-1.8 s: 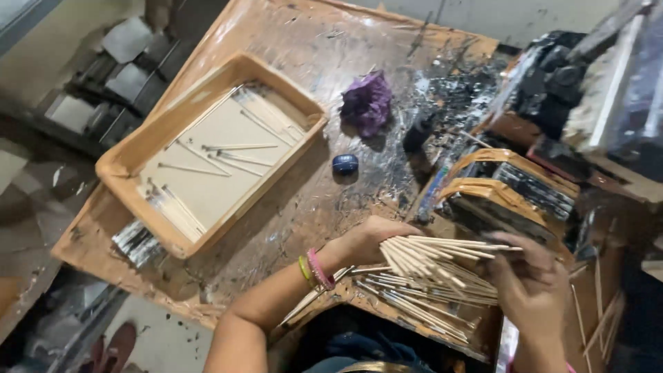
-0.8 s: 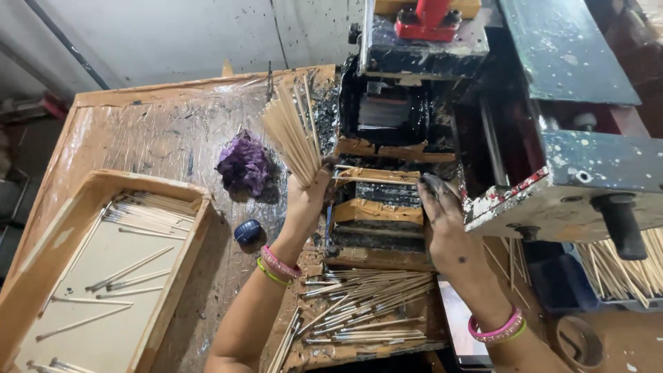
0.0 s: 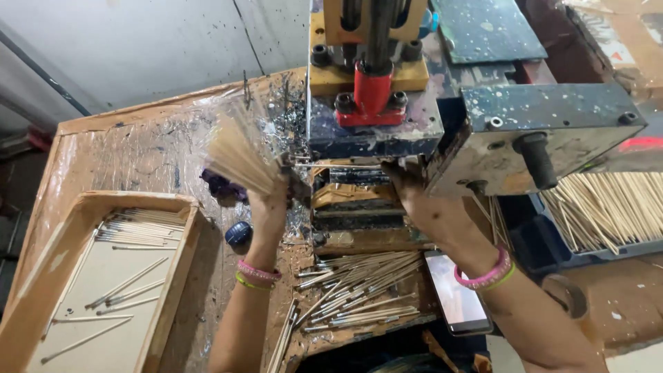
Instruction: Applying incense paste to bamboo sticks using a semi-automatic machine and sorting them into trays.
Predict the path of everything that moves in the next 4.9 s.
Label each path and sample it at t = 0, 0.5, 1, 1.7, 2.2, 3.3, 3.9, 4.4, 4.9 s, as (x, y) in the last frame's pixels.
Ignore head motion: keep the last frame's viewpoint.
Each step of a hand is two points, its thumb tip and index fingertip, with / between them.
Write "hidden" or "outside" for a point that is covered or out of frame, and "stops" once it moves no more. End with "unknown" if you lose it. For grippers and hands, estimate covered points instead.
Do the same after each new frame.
bundle of wooden sticks: (245, 157) (327, 257) (274, 139) (256, 144) (293, 250) (268, 132) (224, 223) (261, 154) (274, 131)
thin wooden stick: hidden (383, 251) (353, 169) hidden hidden hidden hidden hidden hidden
thin wooden stick: hidden hidden hidden hidden (356, 234) hidden (466, 218) hidden hidden
thin wooden stick: hidden hidden hidden hidden hidden hidden (278, 204) (340, 184) (344, 175)
left hand: (284, 173)/(287, 161) (319, 265)/(322, 259) (306, 162)/(314, 158) (289, 167)/(291, 174) (317, 252)/(322, 250) (299, 159)/(304, 158) (262, 237)/(260, 236) (288, 182)/(287, 189) (305, 160)/(303, 164)
right hand: (415, 195)/(411, 185) (426, 257)/(418, 226) (406, 187)/(390, 167) (414, 194)/(399, 175) (457, 242)/(464, 219) (425, 185)/(405, 163) (491, 228)/(493, 217) (396, 195)/(379, 180) (409, 189)/(391, 162)

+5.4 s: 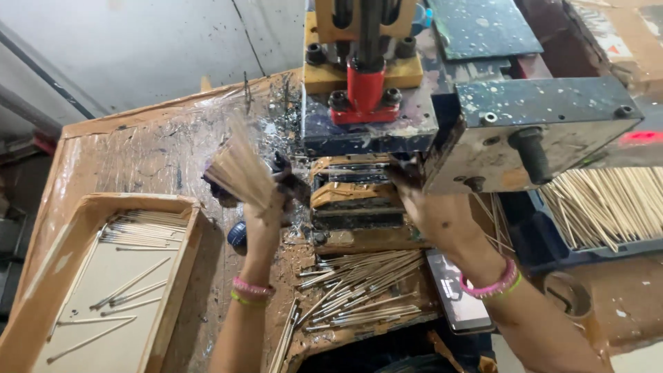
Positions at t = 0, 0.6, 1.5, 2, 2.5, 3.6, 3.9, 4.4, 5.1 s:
bundle of wooden sticks: (245, 172) (347, 246) (267, 139) (222, 217) (265, 179) (279, 210) (215, 265) (245, 176) (258, 141)
thin wooden stick: hidden (393, 238) (447, 217) (475, 207) hidden hidden hidden hidden hidden
thin wooden stick: hidden hidden hidden (266, 186) (357, 208) (347, 166) (464, 210) hidden hidden
thin wooden stick: hidden hidden hidden hidden hidden hidden (249, 244) (344, 197) (426, 203)
left hand: (281, 190)/(283, 187) (343, 266)/(342, 250) (299, 160)/(306, 157) (258, 226)/(263, 228) (300, 200)/(307, 200) (292, 221)/(294, 219) (243, 269)/(247, 267) (284, 194)/(289, 198) (294, 163)/(300, 158)
right hand: (416, 192)/(398, 174) (418, 240)/(410, 227) (426, 190)/(406, 173) (482, 219)/(485, 207) (406, 217)/(399, 205) (416, 189)/(402, 166) (477, 224)/(479, 212) (395, 209)/(380, 193) (416, 194)/(400, 169)

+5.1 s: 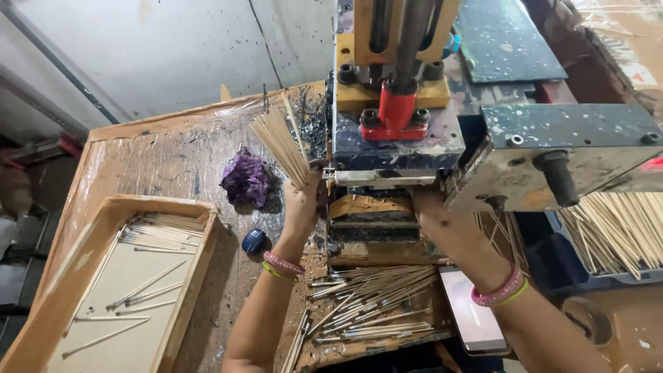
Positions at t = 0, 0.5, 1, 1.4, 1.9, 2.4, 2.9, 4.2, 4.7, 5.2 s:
bundle of wooden sticks: (283, 148) (237, 227) (288, 190) (292, 140) (285, 146) (290, 243) (296, 136) (237, 249) (290, 184) (296, 133)
thin wooden stick: (448, 220) (509, 228) hidden hidden hidden hidden hidden hidden hidden hidden
thin wooden stick: hidden (273, 194) (373, 226) (371, 172) hidden hidden hidden hidden hidden hidden
thin wooden stick: hidden hidden hidden hidden hidden (345, 232) (370, 167) (482, 218) hidden hidden
left hand: (316, 171)/(323, 167) (275, 237)/(281, 240) (316, 217)/(318, 222) (322, 161)/(326, 167) (312, 167)/(315, 176) (318, 249)/(321, 247) (322, 164)/(325, 171) (262, 259)/(266, 260) (315, 206)/(323, 208) (323, 158)/(327, 163)
right hand: (439, 209)/(424, 184) (512, 248)/(521, 238) (426, 238)/(416, 227) (435, 197)/(414, 169) (442, 186)/(428, 160) (476, 256)/(482, 236) (432, 193)/(408, 173) (495, 235)/(495, 221) (417, 227)/(406, 215) (430, 197)/(412, 167)

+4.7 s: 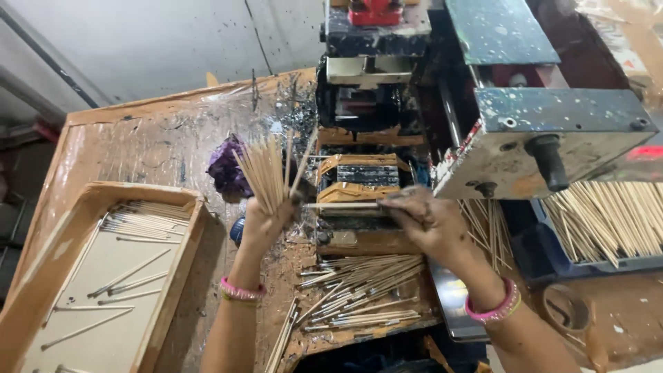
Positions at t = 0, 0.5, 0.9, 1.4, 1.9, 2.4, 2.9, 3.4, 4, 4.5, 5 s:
bundle of wooden sticks: (265, 176) (269, 124) (264, 126) (277, 234) (266, 125) (273, 123) (248, 178) (320, 215) (277, 123) (264, 134) (283, 236)
thin wooden stick: hidden hidden hidden (333, 219) (344, 162) (351, 157) (395, 184) hidden hidden hidden hidden
thin wooden stick: hidden hidden hidden hidden hidden hidden hidden (363, 228) (350, 155) hidden hidden
left hand: (292, 198)/(301, 200) (299, 148)/(302, 154) (290, 151)/(295, 163) (307, 246)/(314, 242) (292, 159)/(295, 165) (302, 149)/(307, 156) (274, 197)/(280, 197) (317, 242)/(318, 246) (306, 152)/(300, 164) (285, 160)/(292, 172) (314, 247)/(312, 256)
right hand: (394, 213)/(382, 202) (405, 182)/(385, 153) (395, 178)/(380, 155) (456, 241)/(465, 220) (407, 185)/(379, 165) (401, 185)/(392, 156) (439, 210)/(437, 206) (405, 225)/(399, 213) (413, 188)/(391, 155) (415, 194)/(405, 170) (449, 240)/(452, 221)

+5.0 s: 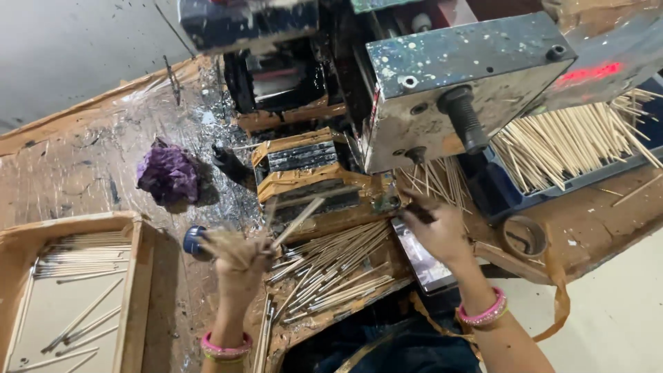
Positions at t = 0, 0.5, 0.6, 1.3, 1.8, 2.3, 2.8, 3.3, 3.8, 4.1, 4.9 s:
bundle of wooden sticks: (230, 249) (186, 134) (204, 127) (191, 152) (207, 274) (177, 149) (189, 133) (163, 197) (287, 247) (171, 158) (188, 135)
thin wooden stick: (297, 222) (282, 154) (295, 152) hidden hidden hidden hidden hidden hidden hidden hidden
thin wooden stick: hidden hidden hidden hidden hidden (279, 163) (288, 149) (300, 163) hidden hidden hidden
thin wooden stick: hidden hidden hidden hidden hidden hidden hidden hidden (333, 232) (268, 173) hidden
left hand: (267, 252)/(267, 262) (233, 158)/(229, 172) (245, 155)/(241, 168) (229, 170)/(240, 180) (240, 262)/(247, 256) (225, 173)/(224, 189) (236, 153)/(232, 172) (198, 202)/(213, 198) (285, 253)/(284, 248) (216, 182)/(223, 194) (228, 156)/(233, 176)
right hand: (405, 215)/(405, 195) (342, 163)/(316, 149) (346, 160)/(326, 146) (356, 188)/(337, 161) (405, 206)/(410, 184) (351, 175)/(323, 160) (354, 175)/(330, 141) (364, 181)/(345, 158) (354, 232)/(347, 220) (338, 174)/(309, 160) (350, 148)/(346, 135)

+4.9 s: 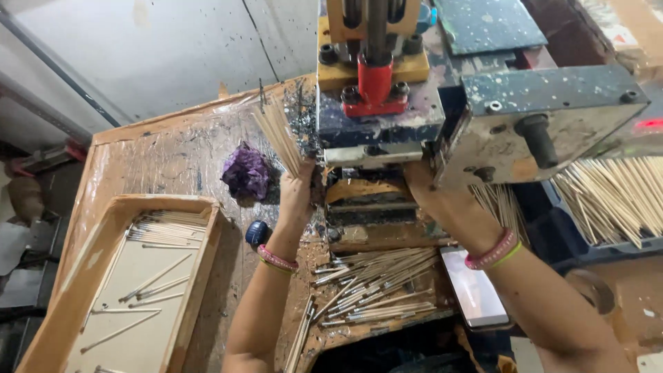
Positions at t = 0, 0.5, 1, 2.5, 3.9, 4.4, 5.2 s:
bundle of wooden sticks: (280, 138) (293, 246) (270, 149) (369, 261) (251, 196) (346, 223) (284, 128)
thin wooden stick: hidden (341, 224) (353, 176) hidden hidden hidden hidden
thin wooden stick: hidden hidden hidden (393, 250) (440, 176) hidden hidden
thin wooden stick: hidden hidden hidden hidden (269, 174) (399, 230) (363, 155)
left hand: (308, 161)/(309, 179) (317, 253)/(324, 259) (306, 177)/(303, 193) (365, 270)/(367, 265) (274, 210)/(283, 218) (350, 244)/(354, 253) (314, 152)/(312, 169)
right hand: (427, 170)/(425, 157) (487, 250)/(493, 233) (412, 184)/(389, 169) (421, 253)/(413, 230) (474, 210)/(470, 201) (434, 225)/(428, 217) (415, 185)/(403, 157)

